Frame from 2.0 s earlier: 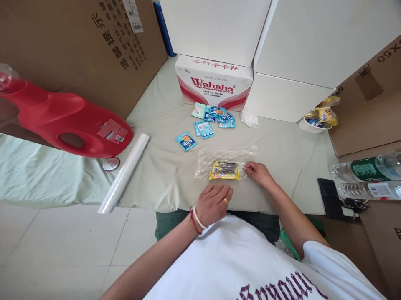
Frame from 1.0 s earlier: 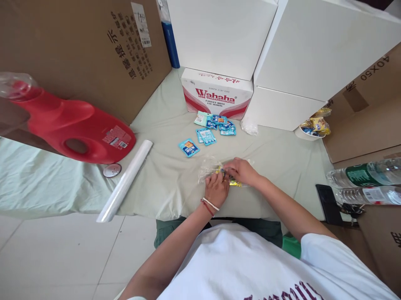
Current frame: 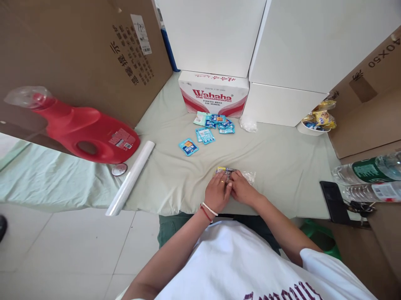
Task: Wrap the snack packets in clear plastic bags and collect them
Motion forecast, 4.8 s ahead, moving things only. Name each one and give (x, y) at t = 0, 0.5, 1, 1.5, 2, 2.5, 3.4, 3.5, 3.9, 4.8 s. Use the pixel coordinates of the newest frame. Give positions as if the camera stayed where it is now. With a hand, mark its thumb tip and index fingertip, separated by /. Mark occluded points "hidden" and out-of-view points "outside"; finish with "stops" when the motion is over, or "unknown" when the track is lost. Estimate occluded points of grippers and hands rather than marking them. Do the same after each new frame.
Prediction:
yellow snack packet: (226, 172) (227, 175) (217, 172) (223, 171) (238, 179) (279, 128) stops
clear plastic bag: (233, 174) (232, 176) (216, 174) (224, 171) (238, 179) (279, 128) stops
clear plastic bag: hidden hidden hidden hidden hidden hidden hidden hidden (252, 129) (218, 170)
crumpled clear plastic bag: (248, 122) (248, 122) (248, 122) (248, 122) (248, 122) (248, 122) (248, 122) (248, 123) (253, 130) (251, 166)
crumpled clear plastic bag: hidden hidden hidden hidden hidden hidden hidden (247, 126) (231, 129) (231, 129)
left hand: (229, 184)/(229, 176) (231, 190)/(229, 174) (212, 190)/(218, 174) (206, 182)/(206, 175) (223, 187)/(222, 180) (178, 198)/(178, 196) (172, 205)/(175, 203) (170, 210)/(172, 209) (172, 206)/(174, 205) (215, 175)/(211, 180)
right hand: (227, 186)/(224, 187) (246, 176)/(246, 177) (219, 177)/(217, 170) (224, 171)/(221, 172) (244, 178)/(241, 172) (284, 123)/(284, 124) (258, 128)/(259, 130) (252, 128)/(255, 129) (253, 129)/(259, 131) (253, 169)/(257, 169)

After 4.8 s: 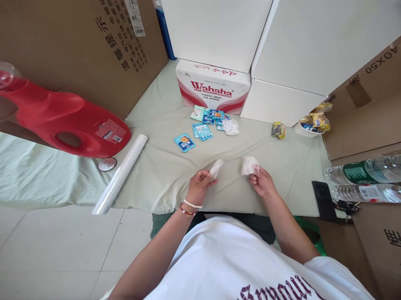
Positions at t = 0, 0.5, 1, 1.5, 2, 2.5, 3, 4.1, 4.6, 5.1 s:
clear plastic bag: (216, 168) (192, 185) (193, 178) (209, 180) (217, 181) (224, 180) (220, 183) (224, 180) (228, 177) (234, 187)
crumpled clear plastic bag: (250, 165) (234, 127) (251, 122) stops
crumpled clear plastic bag: (231, 127) (230, 129) (250, 127) stops
left hand: (213, 174)/(208, 178) (185, 193)/(185, 197) (185, 185)/(187, 189) (197, 181)/(195, 187) (217, 183)/(212, 177) (209, 187)/(200, 188) (206, 189)/(198, 192) (196, 189)/(191, 186) (212, 190)/(213, 181) (214, 174)/(213, 176)
right hand: (251, 168)/(255, 169) (233, 128)/(237, 125) (259, 129)/(263, 125) (213, 176)/(212, 181) (227, 181)/(227, 181) (240, 176)/(240, 176) (234, 175)/(235, 177) (253, 170)/(254, 167) (218, 193)/(211, 192) (239, 195)/(231, 193)

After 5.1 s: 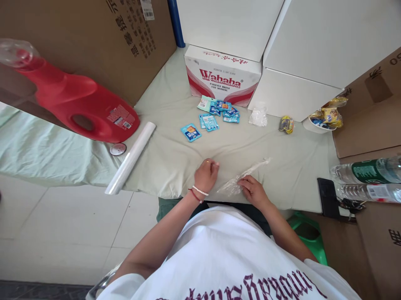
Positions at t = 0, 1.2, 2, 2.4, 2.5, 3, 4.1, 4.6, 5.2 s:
clear plastic bag: (238, 178) (225, 170) (223, 170) (221, 172) (223, 172) (224, 169) (226, 172) (224, 168) (230, 171)
left hand: (219, 165)/(218, 166) (213, 159)/(213, 160) (208, 163)/(207, 159) (205, 153)/(207, 156) (203, 151)/(206, 157) (205, 154)/(204, 149) (215, 162)/(210, 149) stops
right hand: (242, 186)/(235, 184) (237, 185)/(228, 182) (231, 154)/(230, 154) (235, 156)/(235, 157) (241, 157)/(241, 158) (243, 157)/(244, 163) (241, 163)/(243, 155) (239, 174)/(234, 174) (263, 171)/(259, 173)

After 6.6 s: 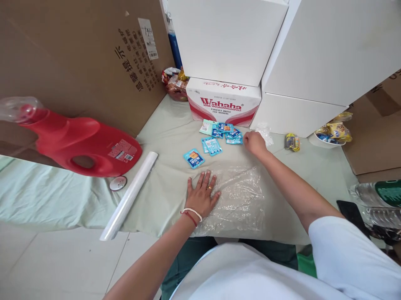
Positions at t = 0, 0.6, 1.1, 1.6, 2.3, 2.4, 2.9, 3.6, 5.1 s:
small stack of blue snack packets: (234, 137) (231, 137) (229, 129) (248, 154) (247, 169) (228, 179) (221, 182) (225, 194) (232, 189)
right hand: (245, 139)/(243, 140) (233, 143)/(232, 133) (237, 135)/(234, 130) (254, 157)/(252, 154) (247, 174)/(251, 172) (236, 183)/(238, 180) (226, 186)/(225, 181) (231, 197)/(231, 195) (260, 217)/(252, 216)

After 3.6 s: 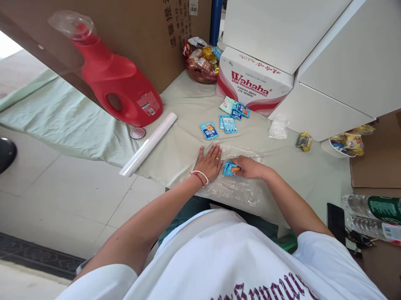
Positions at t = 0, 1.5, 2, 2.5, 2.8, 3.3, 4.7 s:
clear plastic bag: (235, 180) (232, 177) (237, 161) (238, 161) (238, 163) (234, 162) (237, 166)
small stack of blue snack packets: (231, 168) (237, 167) (237, 167) (237, 167) (239, 167) (236, 165) (234, 165)
left hand: (222, 161)/(223, 149) (204, 171)/(218, 160) (213, 157)/(211, 162) (218, 169)/(224, 166) (233, 166)/(235, 159) (218, 156)/(213, 148) (235, 176)/(242, 168)
right hand: (236, 173)/(235, 171) (257, 194)/(250, 193) (263, 167)/(259, 168) (254, 147)/(251, 139) (236, 149)/(234, 147) (239, 147)/(235, 149) (253, 170)/(247, 164)

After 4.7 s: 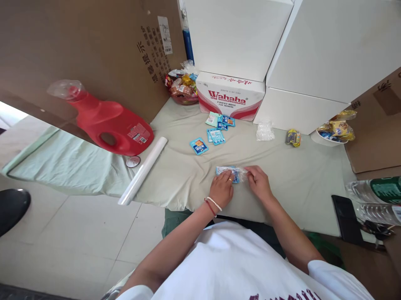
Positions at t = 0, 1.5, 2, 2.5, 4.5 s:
clear plastic bag: (231, 174) (281, 146) (279, 135) stops
small stack of blue snack packets: (228, 174) (281, 146) (279, 135) stops
pink translucent bowl: (184, 95) (184, 95) (184, 95) (185, 97) (308, 173)
pile of assorted snack packets: (182, 84) (182, 84) (182, 84) (183, 86) (226, 142)
left hand: (230, 184)/(237, 175) (193, 193)/(199, 190) (177, 129)/(180, 126) (185, 106)/(185, 103) (259, 187)/(266, 181)
right hand: (247, 176)/(240, 170) (286, 138)/(282, 138) (265, 169)/(261, 165) (273, 182)/(271, 177) (310, 203)/(311, 201)

